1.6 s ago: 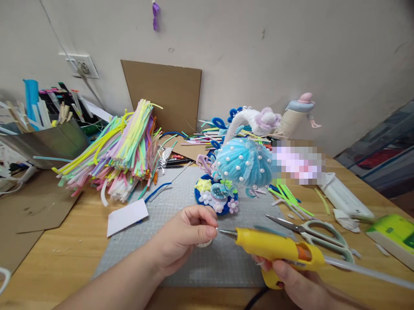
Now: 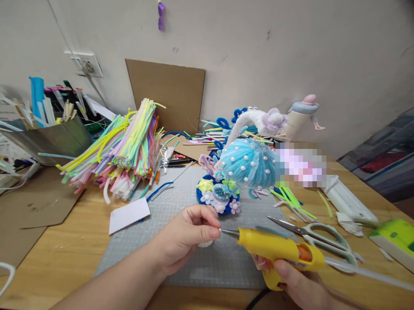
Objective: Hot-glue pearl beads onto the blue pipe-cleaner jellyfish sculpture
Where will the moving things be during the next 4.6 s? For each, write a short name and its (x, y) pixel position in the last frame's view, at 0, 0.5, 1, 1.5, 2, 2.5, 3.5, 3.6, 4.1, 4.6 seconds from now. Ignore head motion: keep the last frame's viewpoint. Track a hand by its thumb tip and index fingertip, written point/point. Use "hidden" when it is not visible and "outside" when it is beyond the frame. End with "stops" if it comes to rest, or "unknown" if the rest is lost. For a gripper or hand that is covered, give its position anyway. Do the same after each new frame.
yellow hot glue gun: (277, 249) (276, 250) (275, 251) (268, 274) (262, 268) stops
left hand: (224, 236)/(215, 228) (222, 230)/(214, 225) (222, 227)/(214, 223) (212, 185)/(211, 185) (212, 188)/(213, 188) stops

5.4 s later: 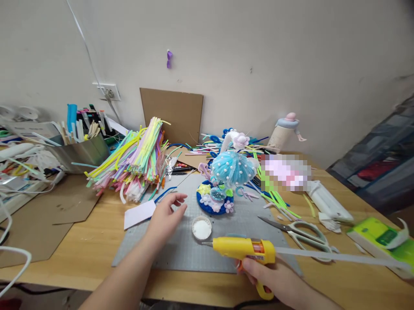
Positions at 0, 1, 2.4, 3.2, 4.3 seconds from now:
yellow hot glue gun: (245, 250) (230, 265) (69, 216) stops
left hand: (185, 204)/(187, 197) outside/(229, 302) (141, 210)/(138, 201) (213, 192)/(218, 187) (210, 188)/(211, 191)
right hand: (241, 258)/(238, 268) outside/(218, 273) (233, 202)/(231, 196) (222, 200)/(218, 191) (228, 195)/(224, 194)

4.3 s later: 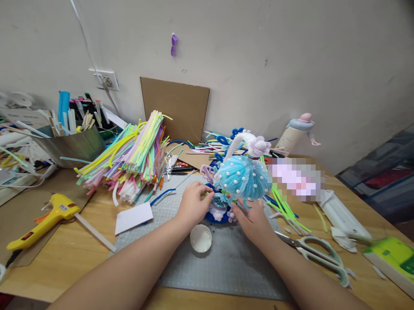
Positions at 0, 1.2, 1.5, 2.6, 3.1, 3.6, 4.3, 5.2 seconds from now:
left hand: (212, 193)/(214, 197) (212, 197)/(214, 197) (213, 197)/(214, 196) (213, 198)/(215, 196) (193, 182)/(193, 176) (195, 178)/(201, 182) (194, 195)/(188, 184) (213, 198)/(213, 199)
right hand: (232, 204)/(227, 201) (227, 208)/(223, 202) (226, 208)/(224, 203) (227, 208)/(223, 202) (246, 197)/(241, 185) (246, 201)/(245, 198) (244, 195)/(238, 193) (225, 206)/(222, 197)

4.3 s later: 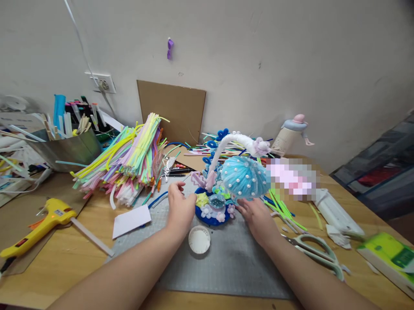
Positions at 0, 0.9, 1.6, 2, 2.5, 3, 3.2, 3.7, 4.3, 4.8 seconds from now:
blue pipe-cleaner jellyfish sculpture: (230, 183) (230, 183) (230, 183) (230, 183) (224, 183) (222, 172) (220, 170) (222, 169) (221, 168) (220, 171)
left hand: (192, 196)/(186, 185) (211, 199)/(211, 200) (212, 200)/(212, 199) (203, 194)/(198, 182) (196, 192)/(193, 190) (184, 174)/(194, 179) (181, 173)/(192, 177) (169, 176)/(188, 176) stops
right hand: (242, 195)/(236, 193) (222, 206)/(220, 198) (223, 208)/(219, 197) (233, 201)/(233, 189) (240, 197)/(238, 191) (245, 188)/(240, 185) (248, 185)/(238, 183) (252, 186)/(242, 183) (251, 185)/(241, 182) (251, 188)/(236, 186)

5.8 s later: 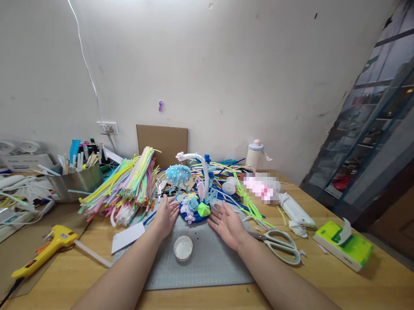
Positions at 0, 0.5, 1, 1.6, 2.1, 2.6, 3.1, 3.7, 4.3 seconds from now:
blue pipe-cleaner jellyfish sculpture: (193, 188) (194, 189) (196, 189) (196, 189) (198, 189) (201, 191) stops
left hand: (166, 194)/(176, 197) (168, 197)/(177, 200) (170, 194)/(181, 197) (174, 196)/(182, 198) (175, 197)/(180, 201) (177, 192)/(180, 196) (207, 184)/(206, 184) (217, 187)/(213, 186) (217, 190)/(214, 188)
right hand: (222, 202)/(214, 203) (224, 202)/(218, 201) (223, 206)/(217, 207) (225, 204)/(218, 206) (226, 203)/(220, 203) (227, 203)/(223, 206) (225, 185)/(224, 182) (222, 201)/(223, 192) (219, 202)/(214, 196)

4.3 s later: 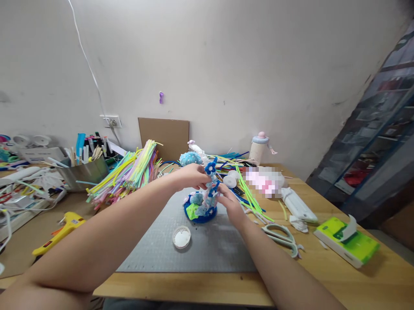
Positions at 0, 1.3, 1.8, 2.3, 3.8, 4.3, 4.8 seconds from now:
left hand: (213, 184)/(211, 182) (210, 197)/(211, 194) (212, 197)/(211, 198) (211, 198)/(210, 199) (192, 153)/(194, 152) (193, 152)/(195, 152) (205, 190)/(203, 186)
right hand: (216, 196)/(211, 189) (209, 183)/(205, 182) (209, 182)/(206, 185) (206, 181)/(207, 186) (214, 158)/(212, 169) (197, 155)/(203, 162) (196, 155)/(205, 162)

